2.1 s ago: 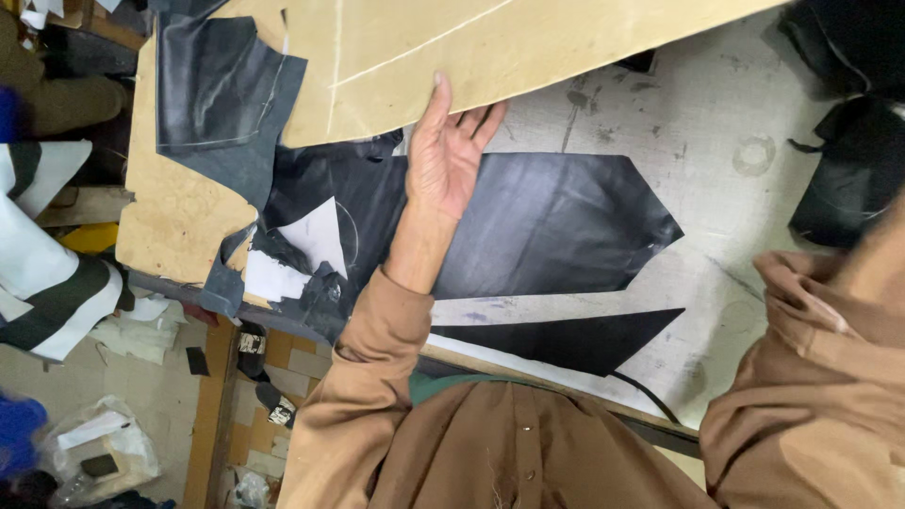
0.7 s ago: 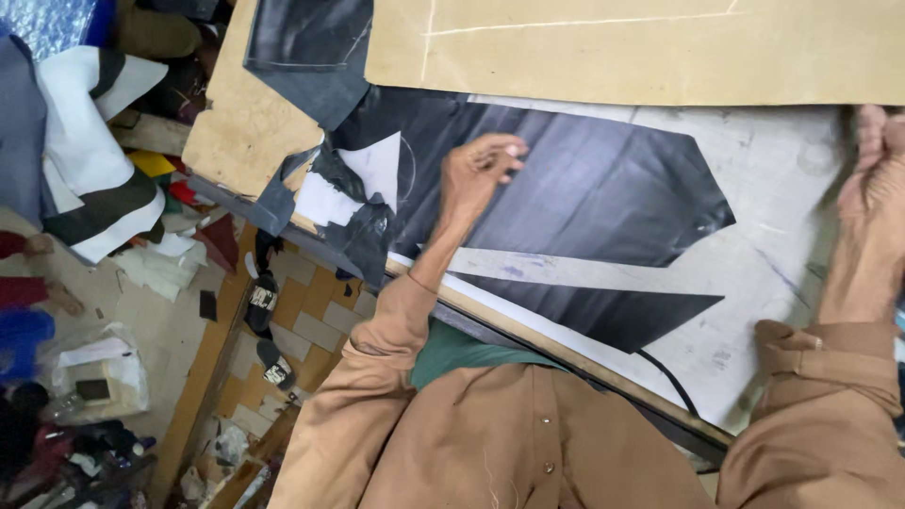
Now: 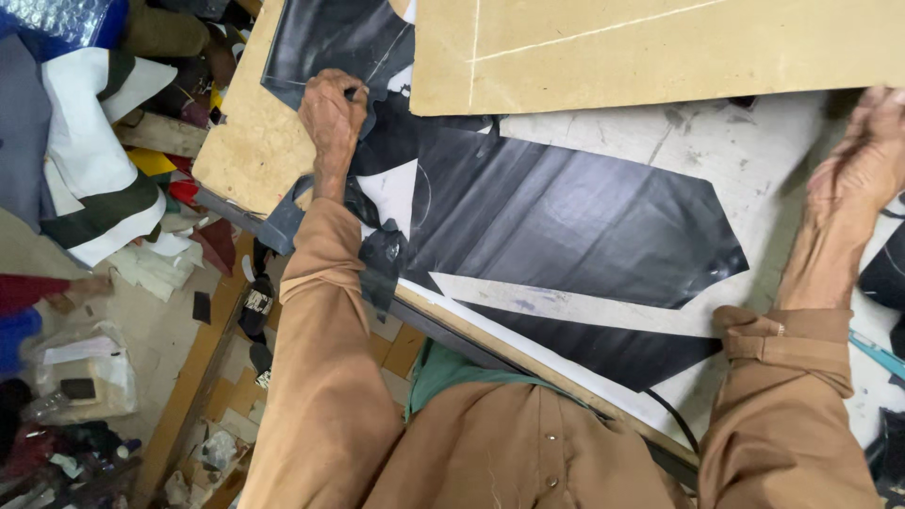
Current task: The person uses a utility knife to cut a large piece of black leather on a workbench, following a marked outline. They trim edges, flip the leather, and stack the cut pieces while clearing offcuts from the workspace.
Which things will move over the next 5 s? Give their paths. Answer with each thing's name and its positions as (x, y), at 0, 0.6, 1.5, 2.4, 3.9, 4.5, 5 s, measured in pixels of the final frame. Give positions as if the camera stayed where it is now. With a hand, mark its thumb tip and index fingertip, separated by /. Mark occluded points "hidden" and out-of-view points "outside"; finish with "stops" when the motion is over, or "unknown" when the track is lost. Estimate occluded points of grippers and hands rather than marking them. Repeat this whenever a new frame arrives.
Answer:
tan cardboard pattern: (615, 72) (590, 51) stops
chalk-marked leather panel with grey back: (332, 49) (331, 43) (524, 255) (741, 429) (640, 327) (599, 256) (579, 227)
long ragged leather offcut: (389, 141) (389, 141) (389, 141) (381, 124) (303, 105) stops
left hand: (367, 82)/(362, 70) (376, 78)/(367, 69) (524, 235)/(523, 215) (322, 95)/(326, 92) (486, 299)/(496, 279) (452, 228)/(454, 194) (432, 201)/(430, 176)

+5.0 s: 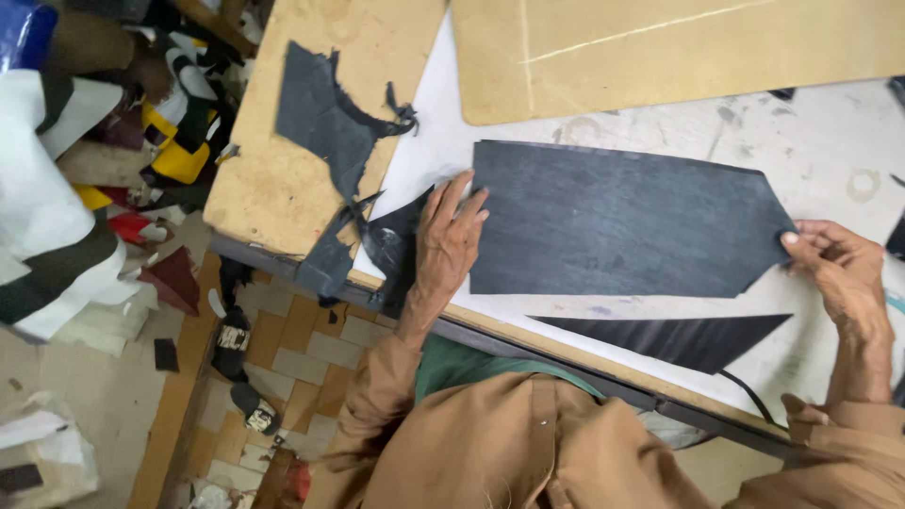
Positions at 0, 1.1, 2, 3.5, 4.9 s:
chalk-marked leather panel with grey back: (622, 223) (579, 222) (594, 225) (616, 206) (616, 206)
teal utility knife: (887, 305) (887, 305) (857, 300) (734, 294) hidden
left hand: (485, 216)/(481, 190) (480, 228)/(472, 197) (566, 254)/(566, 222) (690, 287)/(748, 256) (686, 283)/(744, 256)
right hand: (780, 234)/(785, 227) (755, 241)/(759, 244) (866, 306)/(873, 302) (739, 276)/(748, 269) (670, 358)/(686, 326)

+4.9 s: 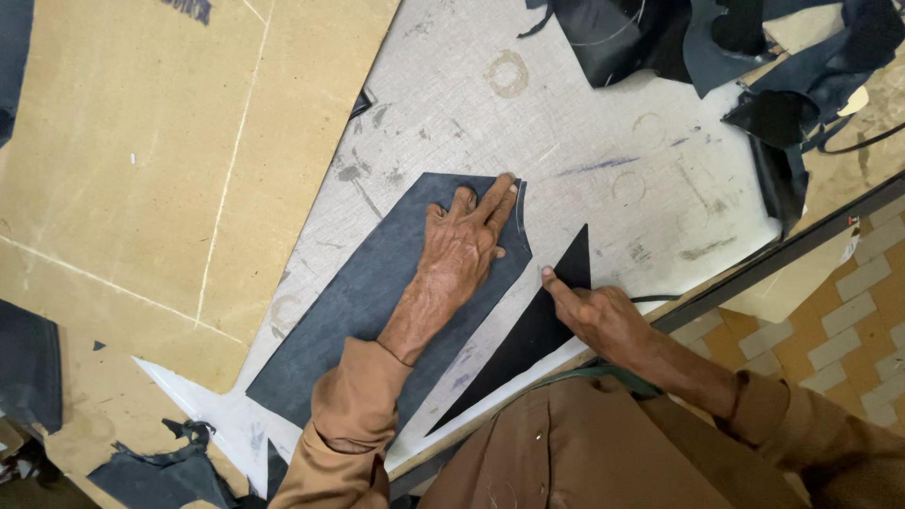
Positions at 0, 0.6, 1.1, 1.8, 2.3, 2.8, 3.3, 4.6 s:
glossy black leather panel: (522, 212) (522, 212) (522, 212) (522, 212) (522, 212) (302, 366) (545, 393) (437, 292)
chalk-marked leather panel with grey back: (375, 290) (365, 304) (343, 328) (375, 306) (400, 292) (393, 298) (494, 322) (386, 307)
teal utility knife: hidden (571, 236) (680, 104) (700, 101) stops
left hand: (500, 254)/(509, 190) (486, 228)/(479, 184) (465, 258)/(433, 208) (514, 246)/(483, 190) (335, 378)/(328, 363) (324, 393)/(296, 380) (328, 352)/(316, 339) (321, 366)/(343, 341)
right hand: (566, 302)/(550, 265) (583, 242)/(523, 229) (657, 132)/(698, 75) (520, 161)/(509, 145) (481, 192)/(493, 163) (477, 197)/(487, 175) (666, 250)/(660, 225) outside

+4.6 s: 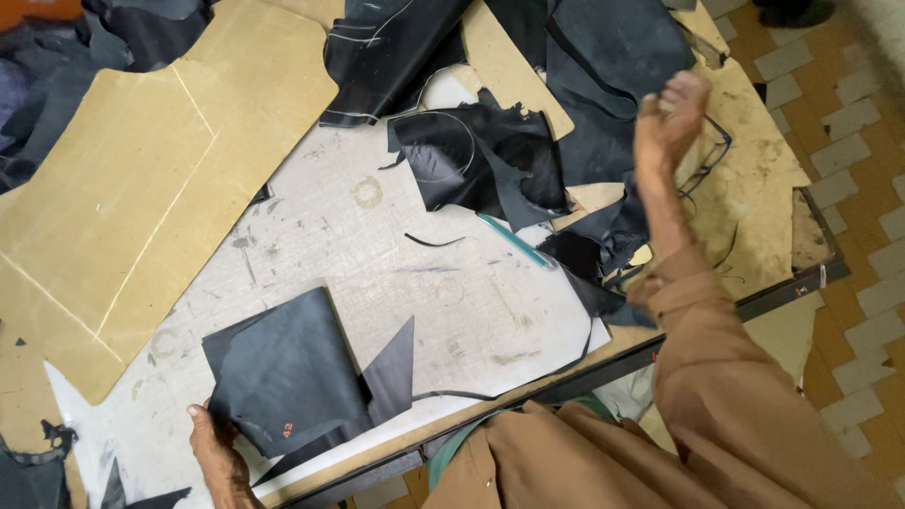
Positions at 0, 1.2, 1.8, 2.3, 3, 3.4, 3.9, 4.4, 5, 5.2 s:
glossy black leather panel: (223, 342) (167, 375) (113, 423) (95, 437) (167, 431) (400, 266) (379, 165) hidden hidden hidden
chalk-marked leather panel with grey back: (290, 370) (300, 361) (306, 355) (305, 354) (360, 341) (458, 294) (477, 190) hidden hidden hidden
triangular black leather offcut: (389, 375) (389, 375) (389, 375) (389, 375) (389, 375) (389, 375) (389, 375) (380, 390) (425, 327) (419, 327)
teal utility knife: (516, 242) (516, 242) (516, 242) (516, 242) (516, 242) (516, 242) (516, 242) (516, 242) (516, 242) (501, 231)
wide folded grey-black leather piece: (622, 49) (427, 164) (465, 299) (435, 315) (505, 272) (494, 214) (356, 135) hidden hidden hidden
left hand: (183, 403)/(225, 389) (247, 380)/(245, 378) (253, 378)/(251, 374) (258, 381)/(243, 371) (321, 360)/(285, 316) (375, 335)/(353, 313) (369, 346)/(352, 330) (352, 366)/(346, 359) (383, 338)/(387, 310) (390, 344)/(377, 323)
right hand: (643, 91)/(668, 67) (504, 91)/(499, 85) (539, 277)/(525, 237) (488, 302)/(464, 265) (542, 281)/(534, 247) (528, 291)/(538, 240) (503, 179)/(469, 166) unknown

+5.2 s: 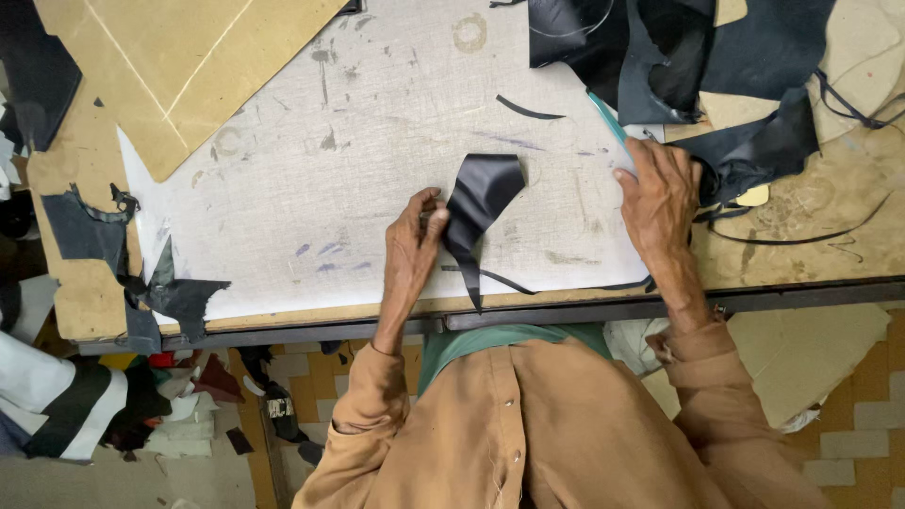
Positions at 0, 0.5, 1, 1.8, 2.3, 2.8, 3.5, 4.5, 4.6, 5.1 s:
triangular black leather offcut: (481, 205) (435, 223) (598, 196) outside outside outside outside hidden hidden hidden
teal utility knife: (609, 122) (566, 188) (823, 267) (827, 272) (821, 254) (752, 202) outside (593, 280) (610, 275) (644, 251)
black leather scrap with chalk circle: (577, 31) (577, 31) (577, 31) outside hidden hidden hidden outside stops
jagged black leather scrap: (667, 64) (667, 64) (667, 64) (667, 64) (667, 64) (632, 27) hidden hidden hidden hidden
crumpled black leather offcut: (749, 153) (749, 153) (744, 167) (901, 50) stops
yellow chalk piece: (754, 195) (754, 195) (754, 195) (754, 195) (754, 195) (735, 204) (879, 198) stops
short curved leather trimming: (527, 112) (527, 112) (527, 112) (527, 112) (527, 112) (527, 112) (527, 112) (564, 217) (556, 218) (527, 224)
long thin leather strip: (806, 239) (806, 239) (806, 239) (806, 239) (806, 239) (806, 239) (806, 239) (710, 206) (714, 212) (602, 188)
left hand: (446, 214)/(438, 189) (390, 220)/(394, 207) (615, 258)/(665, 214) (617, 71)/(606, 1) outside (612, 29)/outside outside (541, 226)/(544, 220) (552, 274)/(556, 268) (465, 232)/(479, 229)
right hand: (614, 175)/(629, 141) (576, 197)/(591, 190) (806, 257)/(817, 238) (828, 264)/(824, 245) (818, 246)/(818, 236) (716, 210)/(755, 200) (873, 197)/(894, 198) (563, 291)/(569, 286) (577, 283)/(582, 277) (643, 272)/(631, 250)

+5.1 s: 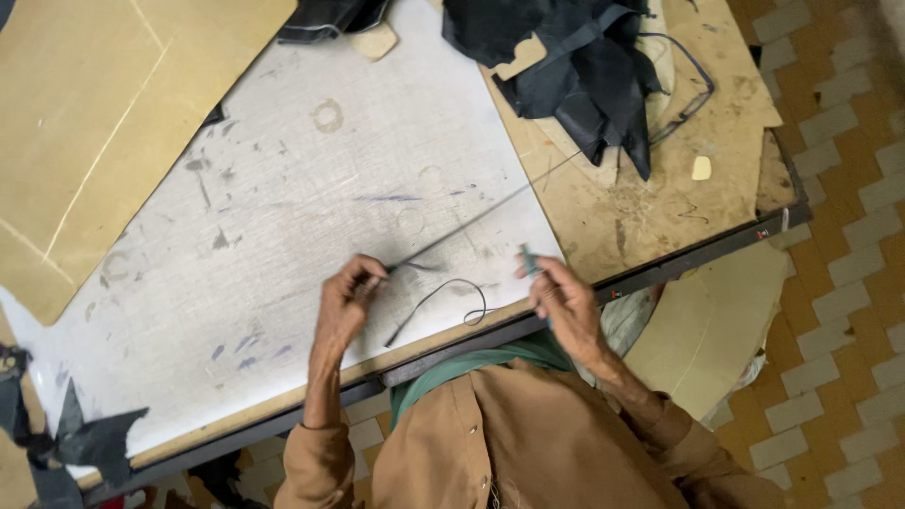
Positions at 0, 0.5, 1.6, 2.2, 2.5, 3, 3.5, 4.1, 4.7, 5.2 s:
long ragged leather offcut: (28, 417) (28, 417) (28, 417) (28, 417) outside (110, 358) (300, 249) (333, 297) (361, 275) (368, 272)
small tapered leather scrap: hidden hidden (44, 487) (44, 487) (44, 487) (47, 456) (89, 375) (107, 338) stops
teal utility knife: (530, 263) (465, 176) (596, 200) stops
short curved leather trimming: (421, 267) (335, 248) hidden hidden hidden hidden hidden hidden hidden hidden
long thin leather strip: (474, 219) (389, 205) (326, 401) hidden hidden hidden hidden hidden hidden hidden
left hand: (376, 288)/(388, 283) (312, 253)/(310, 251) (339, 439)/(336, 437) (134, 435)/(85, 454) (134, 404)/(133, 400) (58, 472)/(29, 471) (48, 369)/(35, 342) (313, 329)/(310, 301) (255, 280)/(245, 274) (323, 127)/(312, 108)
right hand: (533, 281)/(520, 265) (474, 195)/(473, 179) (457, 183)/(456, 139) (312, 427)/(302, 411) (287, 365)/(282, 351) (265, 310)/(244, 301) (458, 254)/(449, 238) (506, 318)/(506, 295) (447, 145)/(467, 107) outside

